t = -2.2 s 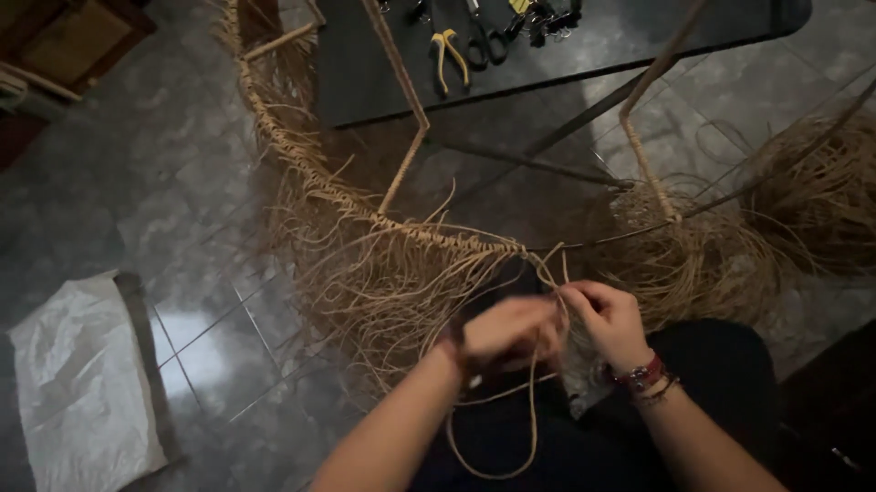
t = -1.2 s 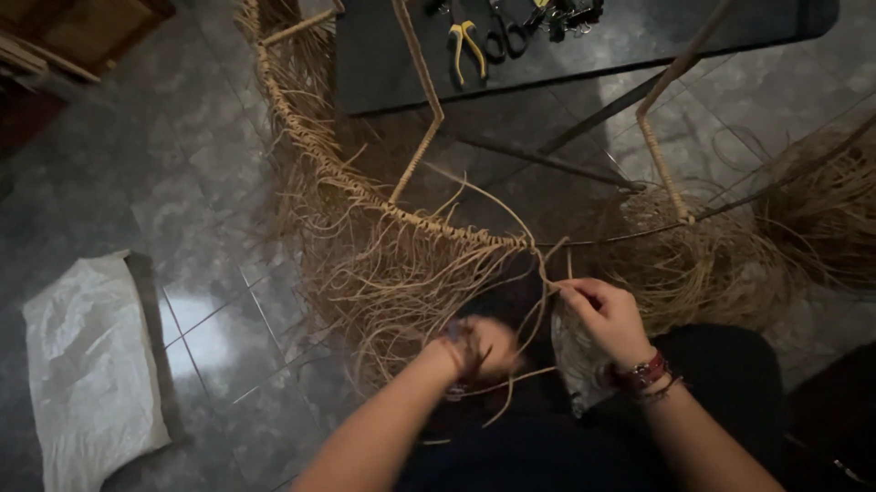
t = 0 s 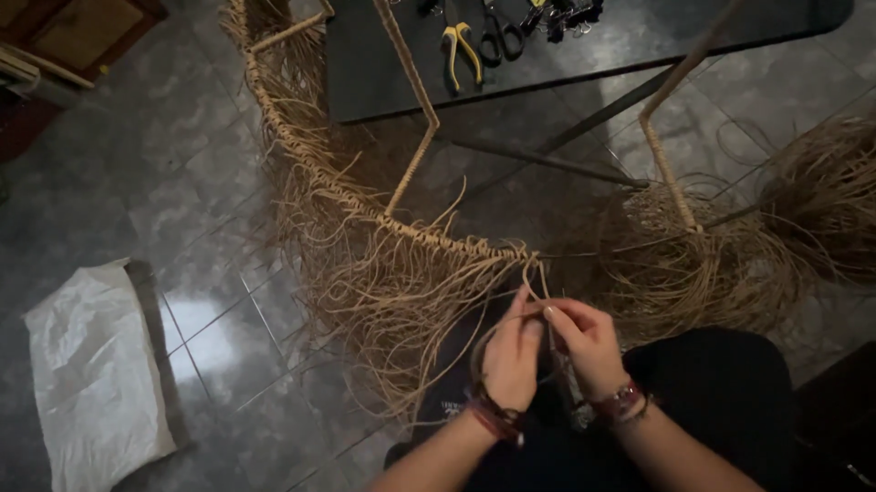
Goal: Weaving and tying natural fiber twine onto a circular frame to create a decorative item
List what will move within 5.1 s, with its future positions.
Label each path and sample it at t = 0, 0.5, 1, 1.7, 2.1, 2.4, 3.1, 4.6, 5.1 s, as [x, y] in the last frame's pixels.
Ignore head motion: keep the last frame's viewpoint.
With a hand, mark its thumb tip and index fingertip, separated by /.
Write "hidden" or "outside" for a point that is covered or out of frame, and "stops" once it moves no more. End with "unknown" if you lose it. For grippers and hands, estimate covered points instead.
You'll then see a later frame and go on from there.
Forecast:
strand of tan twine: [527, 309] [547, 264] [548, 271] [530, 306] [527, 339] [548, 313] hidden [545, 341] [545, 341]
strand of tan twine: hidden hidden hidden hidden hidden hidden hidden [715, 401] [756, 457]
left hand: [534, 323]/[525, 290] [476, 200]/[496, 238] [457, 175]/[475, 202] [517, 328]/[519, 361] [471, 313]/[483, 317] [559, 360]/[558, 390] [705, 324]/[712, 327] [762, 348]/[774, 360] [712, 436]/[729, 418]
right hand: [548, 311]/[535, 308] [568, 306]/[553, 306] [579, 348]/[567, 343] [575, 333]/[566, 315] [562, 260]/[545, 236] [595, 315]/[587, 288] [736, 320]/[723, 330] [700, 433]/[674, 448] outside/[853, 399]

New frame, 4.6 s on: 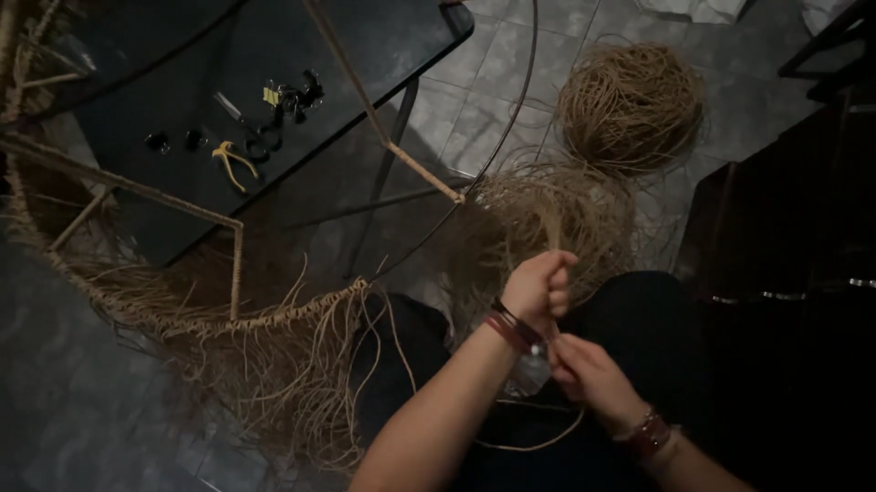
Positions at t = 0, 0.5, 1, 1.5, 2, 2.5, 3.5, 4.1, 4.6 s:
strand of tan twine: [554, 307] [604, 330] [594, 325] [548, 298] [550, 323] [516, 311] [527, 329] [522, 333] [487, 344]
left hand: [560, 252]/[573, 255] [572, 334]/[580, 314] [579, 345]/[580, 354] [551, 266]/[568, 283] [526, 364]/[525, 365] [447, 254]/[484, 256] [497, 302]/[515, 308] [511, 356]/[509, 360] [496, 362]/[479, 321]
right hand: [555, 337]/[548, 360] [635, 236]/[624, 251] [607, 256]/[559, 260] [514, 352]/[531, 321] [591, 255]/[559, 251] [555, 315]/[540, 332] [534, 344]/[540, 373] [535, 345]/[557, 348] [492, 358]/[490, 348]

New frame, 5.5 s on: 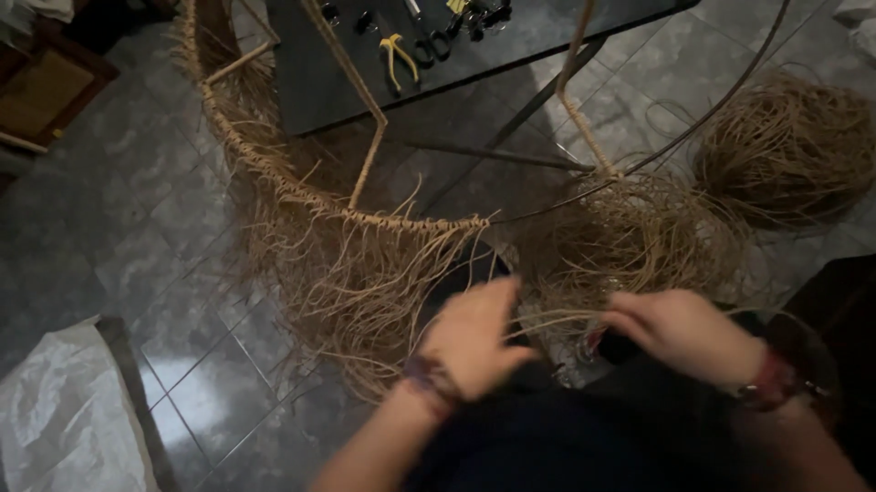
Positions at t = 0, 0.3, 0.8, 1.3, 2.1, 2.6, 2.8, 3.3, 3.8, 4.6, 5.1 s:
strand of tan twine: [568, 316] [573, 304] [576, 314] [547, 277] [531, 218] [520, 222] [524, 241] [551, 239] [552, 236] [540, 255] [536, 262]
left hand: [536, 358]/[515, 281] [503, 324]/[499, 326] [541, 321]/[535, 318] [487, 294]/[489, 284] [541, 287]/[539, 288] [510, 242]/[505, 225] [537, 252]/[533, 246] [554, 250]/[552, 247] [566, 282]/[559, 259] [564, 308]/[559, 305] [562, 311]/[568, 347]
right hand: [606, 328]/[612, 329] [631, 311]/[637, 317] [617, 324]/[633, 332] [607, 298]/[610, 295] [554, 207]/[544, 205] [531, 210]/[533, 213] [526, 227]/[528, 184] [563, 280]/[566, 264] [570, 251]/[563, 261] [547, 252]/[541, 259] [544, 252]/[539, 262]

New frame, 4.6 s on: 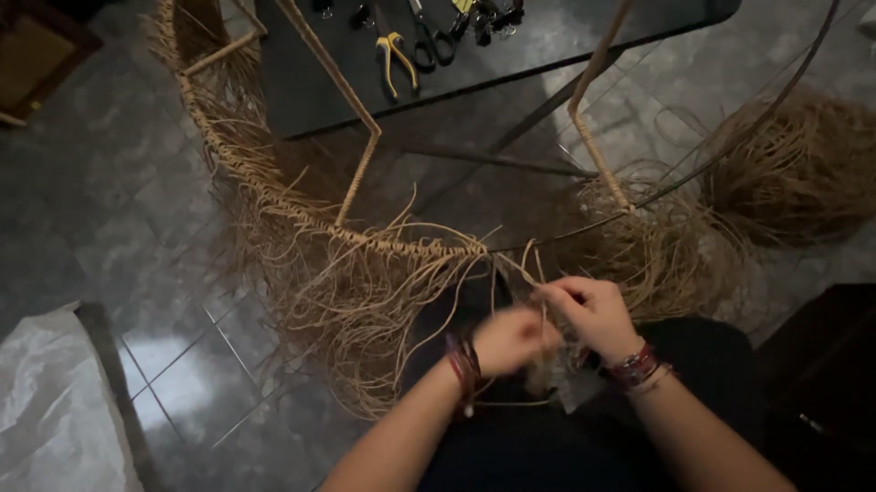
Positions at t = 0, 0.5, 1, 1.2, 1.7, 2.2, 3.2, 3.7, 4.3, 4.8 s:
strand of tan twine: [537, 287] [533, 298] [514, 311] [517, 304] [517, 315] [502, 311] [503, 296] [512, 291] [502, 263] [503, 267]
left hand: [559, 344]/[553, 338] [558, 358]/[561, 395] [498, 342]/[508, 332] [513, 299]/[514, 316] [516, 333]/[498, 343] [469, 362]/[453, 375] [500, 306]/[500, 310] [521, 295]/[513, 257] [467, 210]/[483, 224] [459, 179]/[471, 208]
right hand: [544, 287]/[537, 292] [541, 287]/[536, 296] [535, 288]/[529, 293] [535, 286]/[528, 288] [530, 287]/[524, 300] [529, 282]/[527, 308] [516, 297]/[516, 315] [518, 289]/[517, 319] [527, 295]/[524, 301] [537, 312]/[535, 316]

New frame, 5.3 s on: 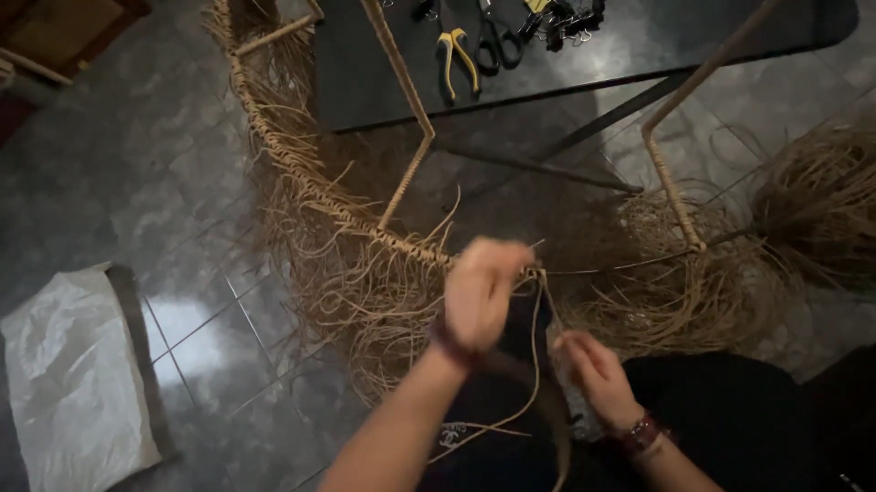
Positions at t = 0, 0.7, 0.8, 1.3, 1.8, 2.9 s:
strand of tan twine: [546, 294] [537, 295] [534, 293] [493, 288] [507, 292] [507, 292]
left hand: [508, 261]/[531, 258] [534, 304]/[543, 321] [536, 303]/[542, 317] [462, 317]/[452, 323] [549, 350]/[562, 331] [467, 361]/[477, 350]
right hand: [570, 346]/[556, 340] [544, 271]/[537, 261] [544, 272]/[536, 261] [535, 273]/[546, 269] [584, 328]/[598, 301] [574, 365]/[563, 329]

